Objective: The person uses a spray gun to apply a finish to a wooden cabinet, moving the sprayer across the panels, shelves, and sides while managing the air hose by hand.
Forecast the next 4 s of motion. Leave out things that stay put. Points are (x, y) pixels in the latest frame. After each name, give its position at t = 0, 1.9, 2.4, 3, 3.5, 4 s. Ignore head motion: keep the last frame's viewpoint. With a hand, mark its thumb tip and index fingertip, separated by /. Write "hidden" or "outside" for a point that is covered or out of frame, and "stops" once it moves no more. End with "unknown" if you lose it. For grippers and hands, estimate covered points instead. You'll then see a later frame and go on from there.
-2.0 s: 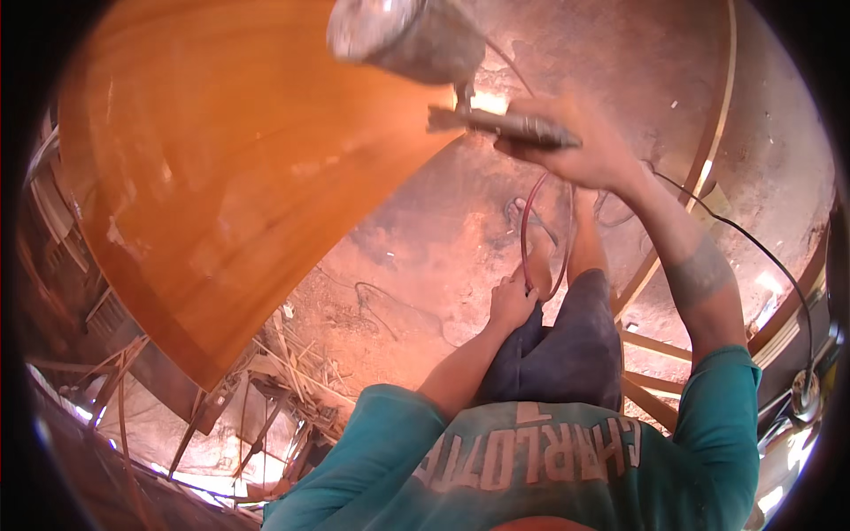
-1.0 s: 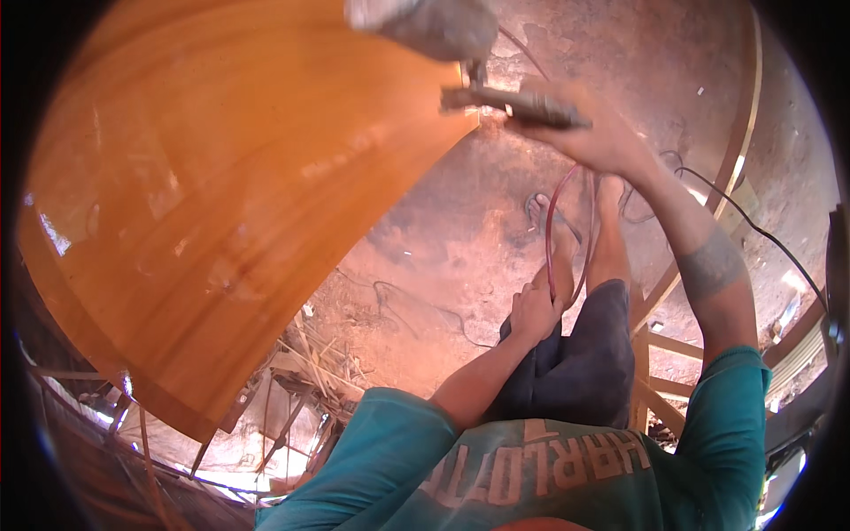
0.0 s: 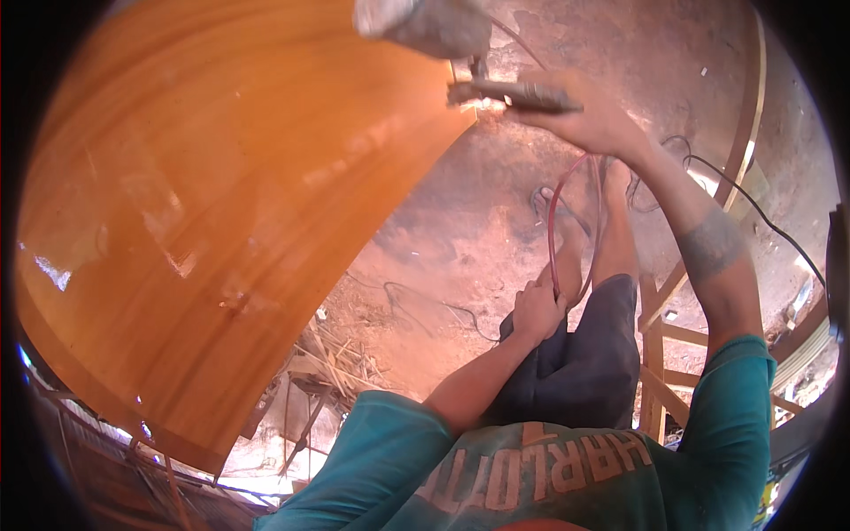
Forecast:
metal spray gun with cup: (478, 73) hidden hidden (521, 107) (535, 38) (499, 93)
red air hose: (551, 219) (555, 234) (557, 239) (548, 229) (546, 206) (545, 220)
left hand: (561, 296)/(550, 276) (567, 294)/(558, 291) (566, 300)/(562, 294) (566, 298)/(560, 296) stops

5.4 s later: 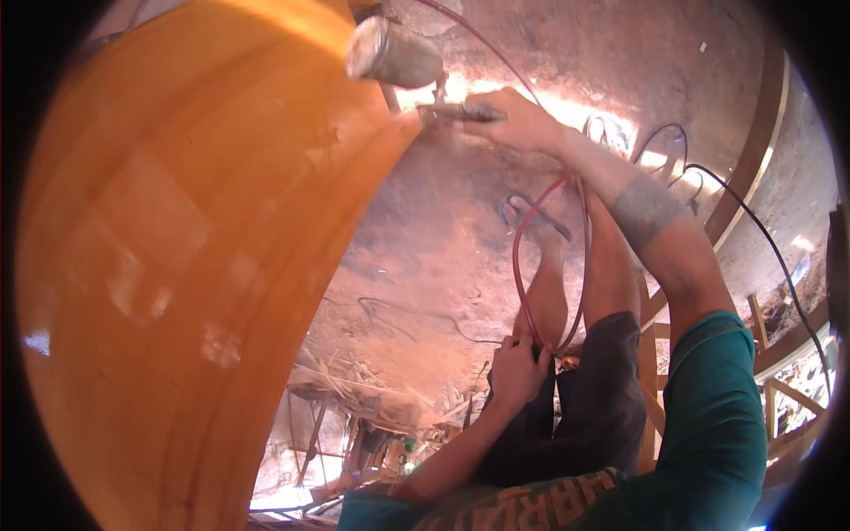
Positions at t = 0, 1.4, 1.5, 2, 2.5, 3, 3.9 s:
metal spray gun with cup: (436, 96) (489, 90) (487, 101) (479, 108) (454, 69) (441, 66) (420, 41)
red air hose: (517, 246) (482, 271) (479, 275) (467, 285) (485, 242) (499, 234) (442, 237)
left hand: (547, 347)/(529, 339) (525, 354)/(508, 351) (523, 359)/(506, 355) (528, 359)/(510, 359) (531, 335)/(514, 315) (542, 328)/(525, 326) (507, 336)/(492, 335)
right hand: (459, 124)/(469, 116) (488, 116)/(492, 127) (489, 134)/(494, 144) (476, 134)/(488, 145) (468, 97)/(475, 110) (455, 69)/(454, 84) (420, 78)/(426, 71)

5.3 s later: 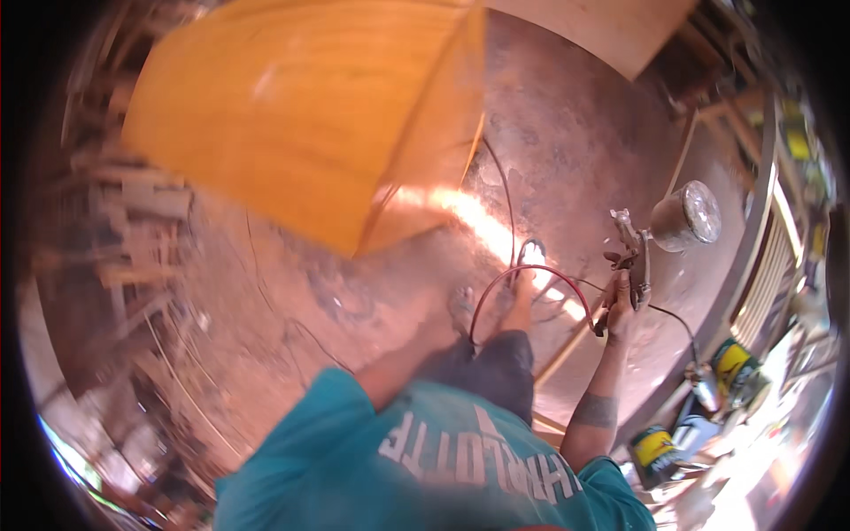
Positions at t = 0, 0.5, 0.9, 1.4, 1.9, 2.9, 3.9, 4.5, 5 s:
metal spray gun with cup: (647, 239) (771, 291) hidden hidden hidden outside (327, 399) (350, 265) (368, 221)
red air hose: (525, 268) (570, 331) (589, 318) (587, 341) (593, 345) (410, 470) (296, 341) (334, 299) (327, 269)
left hand: (460, 333)/(460, 326) (425, 355)/(427, 340) (455, 316)/(459, 304) (484, 350)/(498, 333) (456, 336)/(454, 324) (408, 333)/(409, 331) (213, 271)/(216, 269) (316, 275)/(336, 255) (334, 236)/(353, 223)
right hand: (623, 268)/(614, 258) (743, 353)/(718, 288) unknown

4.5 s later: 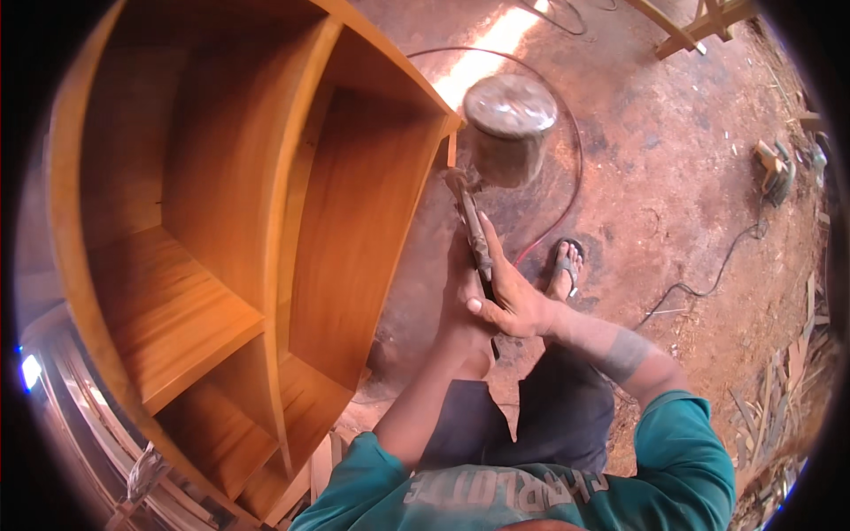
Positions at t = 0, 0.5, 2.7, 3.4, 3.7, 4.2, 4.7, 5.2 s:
metal spray gun with cup: (478, 183) (421, 180) (312, 196) (278, 203) (280, 196) (320, 187) (296, 191) (300, 184)
red air hose: (551, 228) (506, 268) (478, 215) (473, 207) (471, 213) (479, 236) (472, 231) (471, 234)
left hand: (496, 262)/(468, 226) (447, 247)/(428, 211) (331, 194)/(341, 180) (296, 196)/(310, 181) (296, 198)/(311, 176) (328, 200)/(348, 184) (308, 203)/(326, 190) (316, 192)/(334, 183)
right hand: (468, 307)/(482, 217) (486, 234)/(489, 169) (550, 245)/(561, 246) (551, 242)/(561, 245) (549, 242)/(558, 244) (554, 250)/(561, 250) (545, 248)/(553, 248) (544, 248)/(554, 249)

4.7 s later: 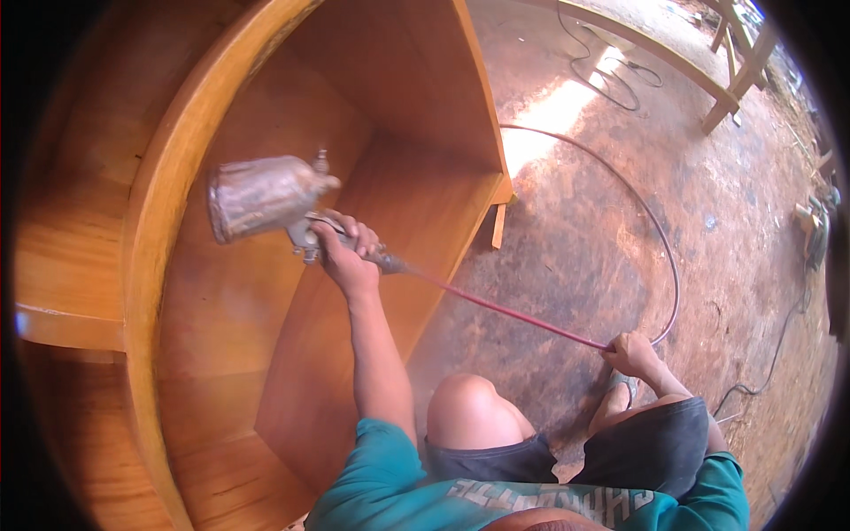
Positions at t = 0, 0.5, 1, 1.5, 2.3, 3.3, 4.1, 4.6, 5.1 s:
metal spray gun with cup: (295, 206) (302, 195) (310, 192) (297, 170) (337, 173) (331, 161) (358, 185) (328, 157) (354, 176)
red air hose: (525, 319) (524, 321) (517, 319) (513, 317) (497, 343) (494, 343) (494, 360) (489, 333) (495, 357)
left hand: (306, 226)/(335, 219) (320, 210)/(347, 210) (321, 208)/(347, 211) (314, 190)/(330, 201) (349, 200)/(362, 217) (339, 186)/(349, 202) (361, 205)/(372, 221) (335, 179)/(339, 195) (361, 200)/(369, 215)
right hand: (605, 353)/(612, 353) (604, 353)/(613, 355) (601, 352)/(610, 353) (596, 348)/(606, 349) (593, 360)/(604, 355) (589, 360)/(599, 355) (589, 365)/(600, 361) (586, 355)/(597, 351) (589, 366)/(599, 363)

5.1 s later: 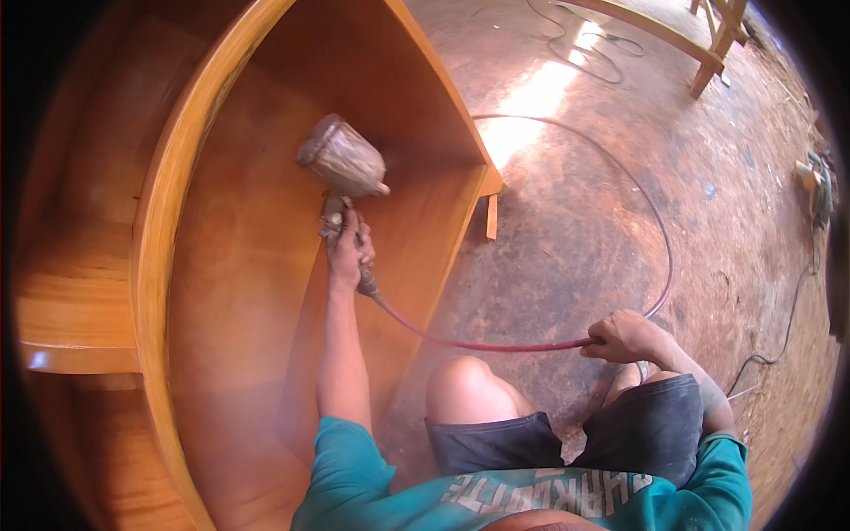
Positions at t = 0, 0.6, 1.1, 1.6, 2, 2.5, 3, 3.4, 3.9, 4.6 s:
metal spray gun with cup: (340, 189) (362, 182) (333, 168) (357, 174) (359, 180) (335, 181) (503, 204) (504, 219) (539, 207) hidden
red air hose: (491, 348) (493, 347) (487, 319) (491, 339) (488, 345) (499, 342) (586, 354) (595, 358) (586, 363) (647, 10)
left hand: (349, 211)/(359, 224) (365, 205)/(371, 220) (339, 185)/(343, 199) (363, 194)/(366, 209) (364, 203)/(368, 217) (339, 212)/(349, 218) (504, 234)/(512, 238) (504, 246)/(513, 241) (534, 247)/(540, 264) (820, 363)/(807, 195)
right hand: (589, 350)/(600, 346) (589, 350)/(602, 344) (585, 340)/(598, 334) (589, 347)/(602, 341) (588, 352)/(600, 346) (605, 341)/(615, 334) (613, 317)/(619, 312) (612, 322)/(617, 318) (598, 278)/(600, 273) (737, 491)/(737, 495)

